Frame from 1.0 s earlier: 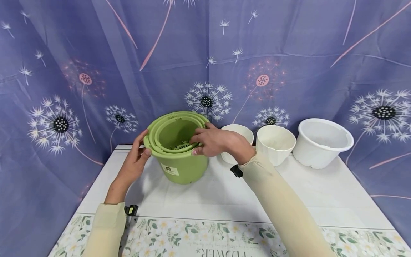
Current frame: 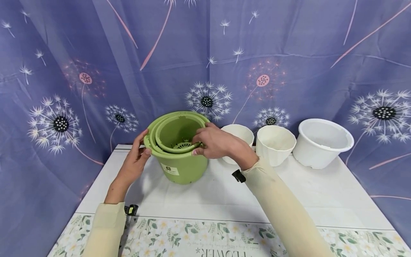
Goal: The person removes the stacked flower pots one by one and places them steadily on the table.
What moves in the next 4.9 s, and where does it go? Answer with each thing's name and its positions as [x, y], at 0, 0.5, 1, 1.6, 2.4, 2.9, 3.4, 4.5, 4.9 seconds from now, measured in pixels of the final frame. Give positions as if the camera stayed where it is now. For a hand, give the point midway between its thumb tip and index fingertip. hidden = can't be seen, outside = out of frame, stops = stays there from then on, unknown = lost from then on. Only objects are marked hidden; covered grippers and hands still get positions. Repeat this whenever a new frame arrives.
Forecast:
small green flower pot: [180, 136] [180, 135] [180, 133] [181, 133] [180, 129] [180, 126] [182, 121] [190, 111] [194, 110]
right hand: [195, 150] [194, 149] [194, 149] [193, 145] [192, 139] [194, 133] [196, 126] [208, 122] [214, 123]

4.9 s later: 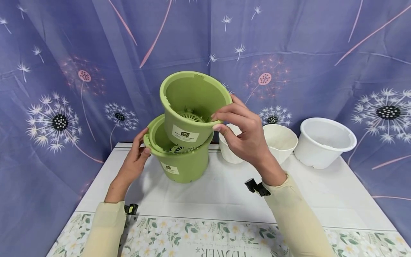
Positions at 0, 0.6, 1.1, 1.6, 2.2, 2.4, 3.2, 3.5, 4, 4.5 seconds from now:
small green flower pot: [195, 109] [205, 112] [216, 117] [228, 122] [239, 132] [241, 135] [246, 145] [247, 150] [241, 160] [239, 167]
right hand: [215, 123] [227, 131] [238, 138] [251, 147] [262, 154] [264, 156] [271, 164] [271, 167] [264, 176] [260, 180]

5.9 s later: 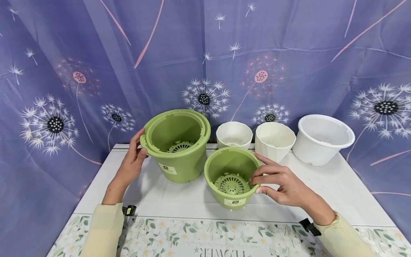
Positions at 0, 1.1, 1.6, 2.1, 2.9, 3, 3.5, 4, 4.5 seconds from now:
right hand: [255, 188] [258, 190] [257, 190] [256, 186] [258, 181] [258, 181] [256, 178] [250, 174] [248, 170]

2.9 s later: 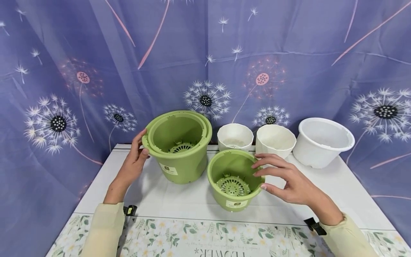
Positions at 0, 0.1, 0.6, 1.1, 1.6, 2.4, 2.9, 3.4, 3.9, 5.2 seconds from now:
right hand: [259, 182] [259, 182] [257, 179] [252, 175] [250, 171] [243, 166] [237, 163] [230, 161] [223, 158] [212, 149]

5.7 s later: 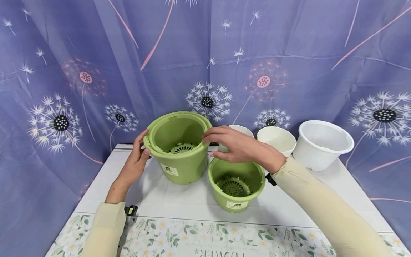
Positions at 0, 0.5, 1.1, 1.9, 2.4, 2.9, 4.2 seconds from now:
right hand: [208, 150] [203, 149] [198, 150] stops

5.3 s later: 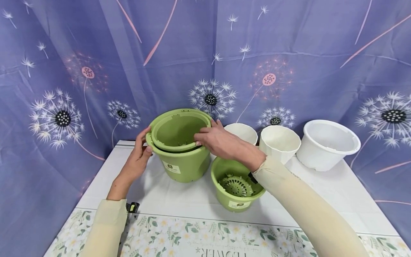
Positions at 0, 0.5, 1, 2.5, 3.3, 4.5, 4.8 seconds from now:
medium green flower pot: [181, 133] [181, 133] [182, 134] [178, 129] [178, 125] [178, 122] [178, 122]
right hand: [199, 145] [198, 144] [200, 147] [198, 138] [200, 135] stops

